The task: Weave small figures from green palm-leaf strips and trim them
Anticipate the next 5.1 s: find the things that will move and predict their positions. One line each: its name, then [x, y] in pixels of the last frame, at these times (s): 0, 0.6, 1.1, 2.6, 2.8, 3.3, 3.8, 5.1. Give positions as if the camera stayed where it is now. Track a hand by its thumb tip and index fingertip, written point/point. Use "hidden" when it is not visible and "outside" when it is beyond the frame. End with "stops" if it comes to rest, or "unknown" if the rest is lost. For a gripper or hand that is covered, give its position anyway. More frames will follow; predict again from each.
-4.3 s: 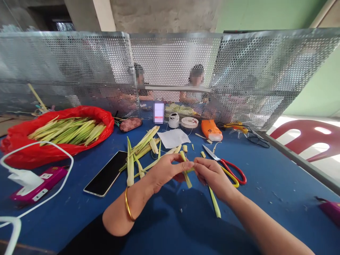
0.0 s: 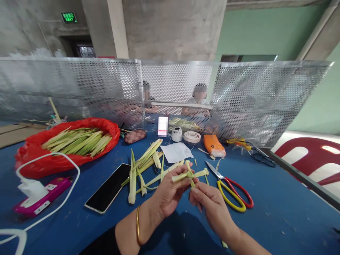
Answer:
small woven palm-leaf figure: [190, 175] [190, 176] [191, 179] [189, 177] [190, 180] [193, 188] [197, 192] [193, 176]
left hand: [196, 180]/[193, 166] [196, 179]/[190, 171] [195, 181]/[188, 172] [194, 176]/[193, 177] [192, 174]/[194, 177] [198, 179]/[198, 187] [203, 189]/[199, 197] [196, 178]/[197, 173]
right hand: [191, 188]/[193, 205] [191, 185]/[192, 197] [190, 190]/[193, 205] [191, 187]/[195, 204] [197, 175]/[197, 184] [197, 180]/[198, 184] [197, 182]/[201, 186] [189, 187]/[190, 200]

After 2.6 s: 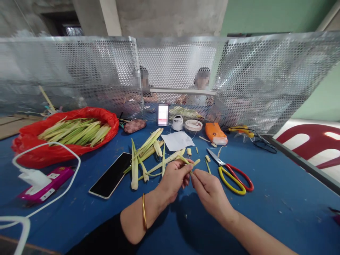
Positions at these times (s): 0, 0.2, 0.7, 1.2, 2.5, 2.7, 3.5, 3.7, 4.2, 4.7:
small woven palm-leaf figure: [190, 164] [191, 167] [194, 174] [198, 178] [194, 163] [192, 162] [189, 163] [193, 168] [194, 174] [196, 176]
left hand: [195, 163]/[193, 164] [193, 161]/[195, 164] [200, 166]/[199, 173] [204, 175]/[200, 182] [197, 165]/[198, 160] [195, 164]/[195, 157] [195, 165]/[193, 164] [197, 164]/[196, 167] [202, 172]/[201, 177] [202, 170]/[200, 182]
right hand: [192, 173]/[195, 189] [198, 162]/[197, 170] [198, 166]/[199, 170] [199, 168]/[202, 172] [190, 173]/[191, 185] [189, 170]/[189, 182] [193, 167]/[196, 179] [197, 160]/[199, 168] [196, 165]/[199, 172] [200, 162]/[202, 170]

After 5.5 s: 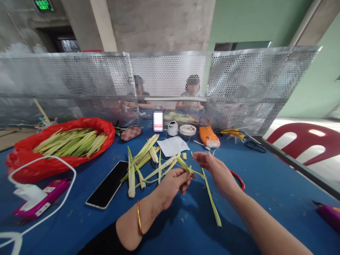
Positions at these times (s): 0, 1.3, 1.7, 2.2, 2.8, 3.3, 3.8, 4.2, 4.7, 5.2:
small woven palm-leaf figure: [189, 170] [200, 166] [194, 166] [190, 167] [211, 156] [205, 161] [199, 160] stops
long pale green leaf strip: [212, 201] [212, 201] [212, 201] [212, 201] [212, 201] [205, 197] [184, 180] [192, 179] [199, 178] [189, 167]
left hand: [195, 172]/[196, 180] [194, 175]/[193, 181] [196, 174]/[197, 180] [193, 171]/[194, 181] [189, 177]/[191, 178] [213, 205]/[213, 206] [179, 153]/[179, 157] [187, 168]/[186, 171] [187, 170]/[187, 173] [180, 159]/[182, 160]
right hand: [200, 159]/[193, 159] [192, 172]/[191, 167] [192, 169]/[192, 169] [190, 172]/[191, 173] [212, 151]/[214, 157] [209, 155]/[212, 161] [200, 160]/[199, 157] [186, 171]/[188, 179] [191, 177]/[194, 174] [189, 173]/[194, 176]

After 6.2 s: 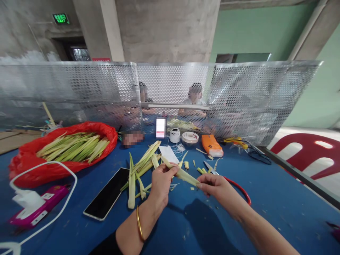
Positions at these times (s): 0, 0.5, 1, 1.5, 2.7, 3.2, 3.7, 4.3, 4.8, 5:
long pale green leaf strip: [185, 176] [186, 167] [192, 176] [192, 175] [181, 172] [180, 181] [176, 183] [181, 173] [188, 178] [187, 177]
scissors with red and yellow handles: [232, 184] [232, 184] [232, 184] [232, 184] [223, 204] [211, 194] [231, 187] [238, 193] [229, 183] [233, 188]
left hand: [179, 166]/[176, 166] [175, 162]/[171, 164] [187, 174]/[192, 167] [191, 179]/[190, 183] [185, 169]/[184, 172] [188, 174]/[186, 177] [181, 164]/[175, 165] [164, 157]/[159, 157] [191, 180]/[189, 185] [189, 178]/[186, 180]
right hand: [195, 184]/[198, 187] [209, 169]/[210, 174] [203, 174]/[203, 181] [211, 174]/[207, 175] [218, 214]/[209, 187] [203, 189]/[202, 179] [236, 187]/[235, 183] [194, 179]/[197, 186] [231, 186]/[227, 183] [250, 200]/[240, 185]

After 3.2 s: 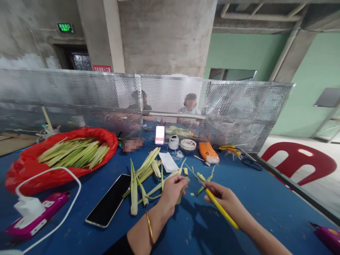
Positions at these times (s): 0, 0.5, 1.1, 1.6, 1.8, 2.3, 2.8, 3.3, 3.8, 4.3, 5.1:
long pale green leaf strip: [183, 186] [181, 186] [184, 178] [190, 183] [189, 182] [184, 176] [188, 180] [189, 182] [183, 179] [190, 177] [184, 172]
scissors with red and yellow handles: [212, 197] [229, 192] [235, 195] [226, 187] [230, 193] [241, 196] [215, 203] [220, 202] [232, 191] [240, 199] [240, 199]
left hand: [189, 179]/[187, 182] [184, 169]/[178, 171] [167, 163]/[162, 163] [192, 185]/[191, 189] [191, 183]/[187, 185] [186, 176]/[186, 178] [190, 179]/[189, 183] [190, 182]/[191, 185] [188, 177]/[187, 178] [189, 176]/[187, 175] [195, 180]/[194, 182]
right hand: [204, 194]/[202, 185] [233, 192]/[232, 188] [196, 184]/[198, 190] [228, 191]/[224, 188] [246, 204]/[236, 190] [233, 199]/[226, 185] [206, 205]/[202, 198] [211, 204]/[204, 195] [235, 192]/[236, 191] [198, 176]/[195, 177] [195, 186]/[190, 190]

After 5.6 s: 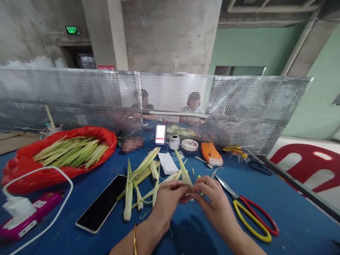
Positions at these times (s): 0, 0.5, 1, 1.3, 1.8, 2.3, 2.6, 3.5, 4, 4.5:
long pale green leaf strip: [185, 174] [188, 177] [186, 175] [186, 174] [189, 174] [194, 173] [198, 173] [193, 178] [185, 172] [187, 173]
left hand: [193, 186]/[192, 188] [198, 192]/[193, 186] [191, 187]/[188, 188] [191, 189]/[187, 189] [192, 188]/[189, 189] [195, 189]/[192, 189] [198, 195]/[195, 190] [197, 187]/[192, 187] [191, 187]/[187, 185] [192, 188]/[188, 187]
right hand: [194, 191]/[194, 196] [197, 192]/[197, 185] [192, 191]/[194, 182] [195, 192]/[189, 195] [193, 189]/[196, 197] [194, 189]/[196, 195] [195, 189]/[197, 194] [194, 186]/[198, 184] [196, 189]/[191, 192] [195, 189]/[191, 194]

